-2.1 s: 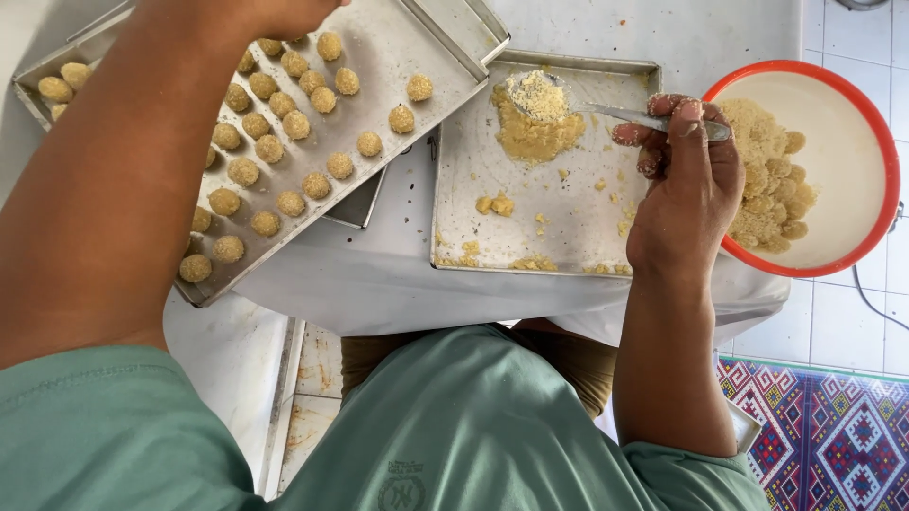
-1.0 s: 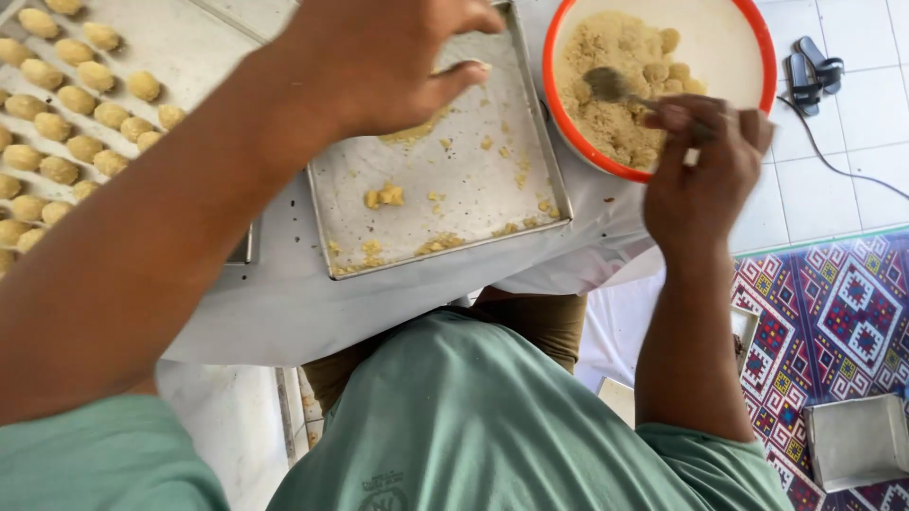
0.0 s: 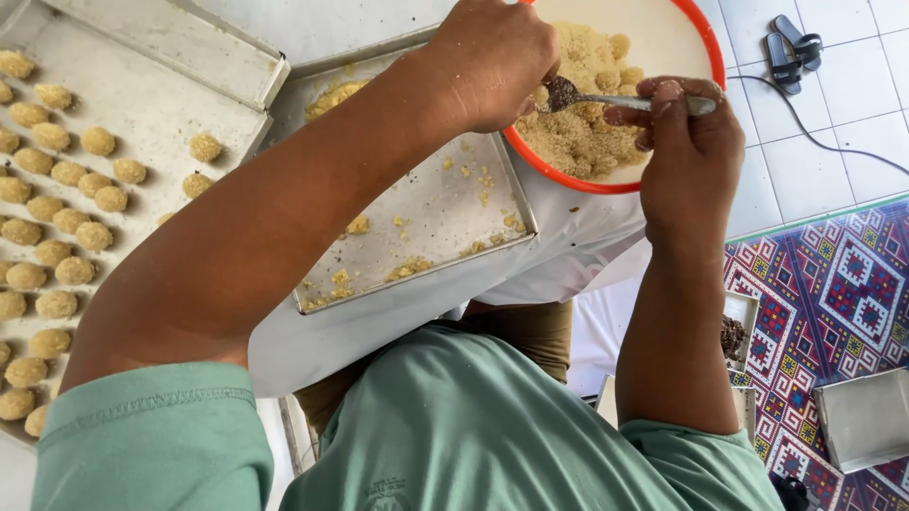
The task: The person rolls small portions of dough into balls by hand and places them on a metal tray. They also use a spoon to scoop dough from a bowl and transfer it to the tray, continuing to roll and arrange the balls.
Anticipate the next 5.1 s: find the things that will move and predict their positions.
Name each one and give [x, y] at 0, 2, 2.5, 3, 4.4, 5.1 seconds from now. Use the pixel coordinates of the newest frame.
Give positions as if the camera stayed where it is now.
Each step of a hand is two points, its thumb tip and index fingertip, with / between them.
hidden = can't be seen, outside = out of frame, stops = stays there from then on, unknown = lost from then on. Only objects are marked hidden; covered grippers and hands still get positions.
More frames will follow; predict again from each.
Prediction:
metal spoon: [628, 102] [639, 120] [640, 121] [640, 127] [639, 117] [651, 113]
right hand: [671, 86]/[648, 93] [690, 113]/[676, 119] [692, 113]/[676, 123] [708, 111]/[675, 127] [687, 86]/[654, 112] [708, 77]/[676, 100]

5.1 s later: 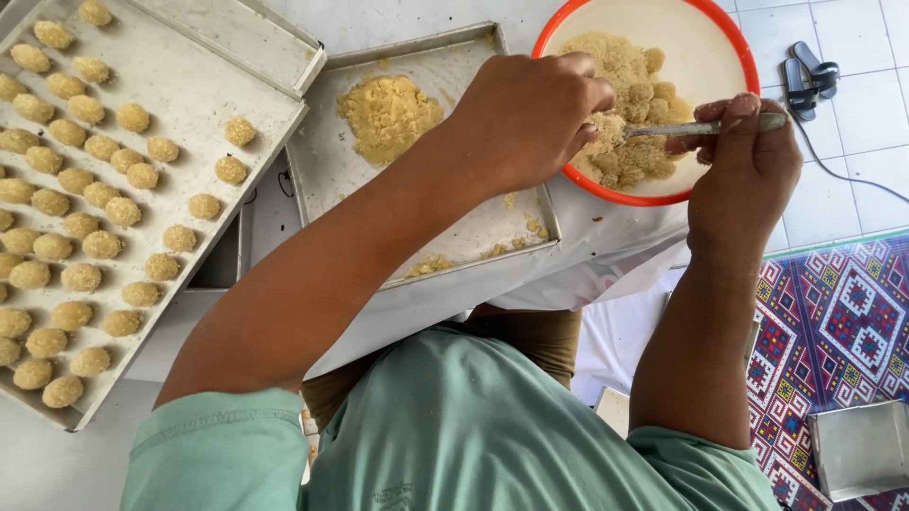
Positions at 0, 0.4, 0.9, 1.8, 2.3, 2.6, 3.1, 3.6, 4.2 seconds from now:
metal spoon: [689, 129] [710, 134] [737, 142] [721, 148] [700, 168] [699, 170] [694, 167] [701, 169] [703, 176]
crumb-coated dough ball: [604, 131] [627, 129] hidden hidden hidden hidden hidden hidden hidden
left hand: [588, 132]/[590, 117] [607, 148]/[589, 133] [601, 136]/[595, 135] [618, 132]/[627, 128] [623, 132]/[625, 125] [635, 131]/[645, 110] [589, 126]/[625, 129] [630, 161]/[640, 117] [640, 169]/[639, 127]
right hand: [751, 97]/[716, 118] [777, 105]/[734, 126] [797, 133]/[748, 145] [794, 128]/[743, 142] [766, 155]/[722, 166] [764, 158]/[721, 169] [763, 158]/[722, 167] [767, 160]/[725, 170] [764, 167]/[722, 175]

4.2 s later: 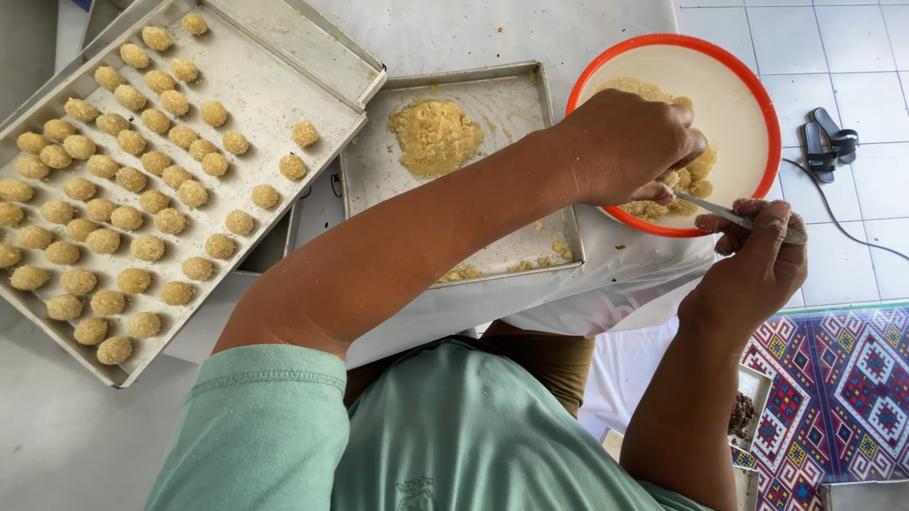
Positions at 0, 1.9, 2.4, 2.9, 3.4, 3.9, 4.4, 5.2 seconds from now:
metal spoon: [724, 213] [712, 204] [723, 210] [734, 163] [699, 142] [730, 154] [732, 179] [725, 193]
crumb-coated dough ball: hidden hidden hidden hidden hidden [643, 140] [651, 157] [662, 160]
right hand: [783, 209]/[743, 213] [784, 208]/[746, 209] [793, 208]/[758, 211] [785, 162]/[749, 165] [749, 129]/[713, 136] [798, 138]/[758, 149] [804, 167]/[758, 177] [799, 187]/[756, 193]

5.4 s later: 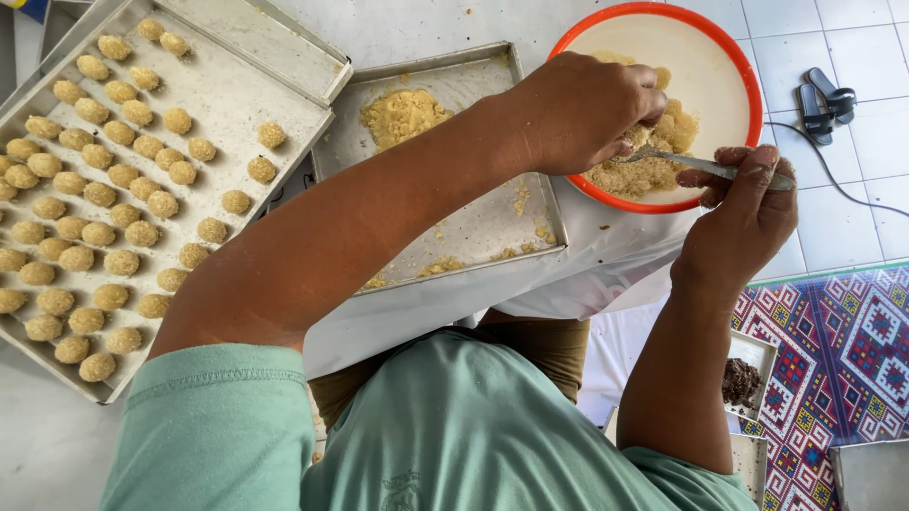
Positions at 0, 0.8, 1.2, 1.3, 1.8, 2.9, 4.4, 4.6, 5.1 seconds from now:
metal spoon: [699, 163] [701, 161] [701, 162] [702, 161] [708, 152] [694, 153] [729, 174] [724, 173] [716, 170]
left hand: [626, 151]/[633, 127] [626, 152]/[631, 127] [627, 157]/[630, 132] [626, 160]/[632, 134] [625, 162]/[638, 138] [634, 165]/[631, 136] [662, 179]/[647, 142] [638, 170]/[646, 143] [640, 184]/[635, 142]
right hand: [774, 152]/[731, 163] [773, 150]/[728, 162] [772, 151]/[727, 160] [773, 151]/[730, 161] [758, 151]/[710, 157] [756, 144]/[711, 152] [795, 166]/[737, 168] [789, 165]/[730, 168] [776, 160]/[715, 166]

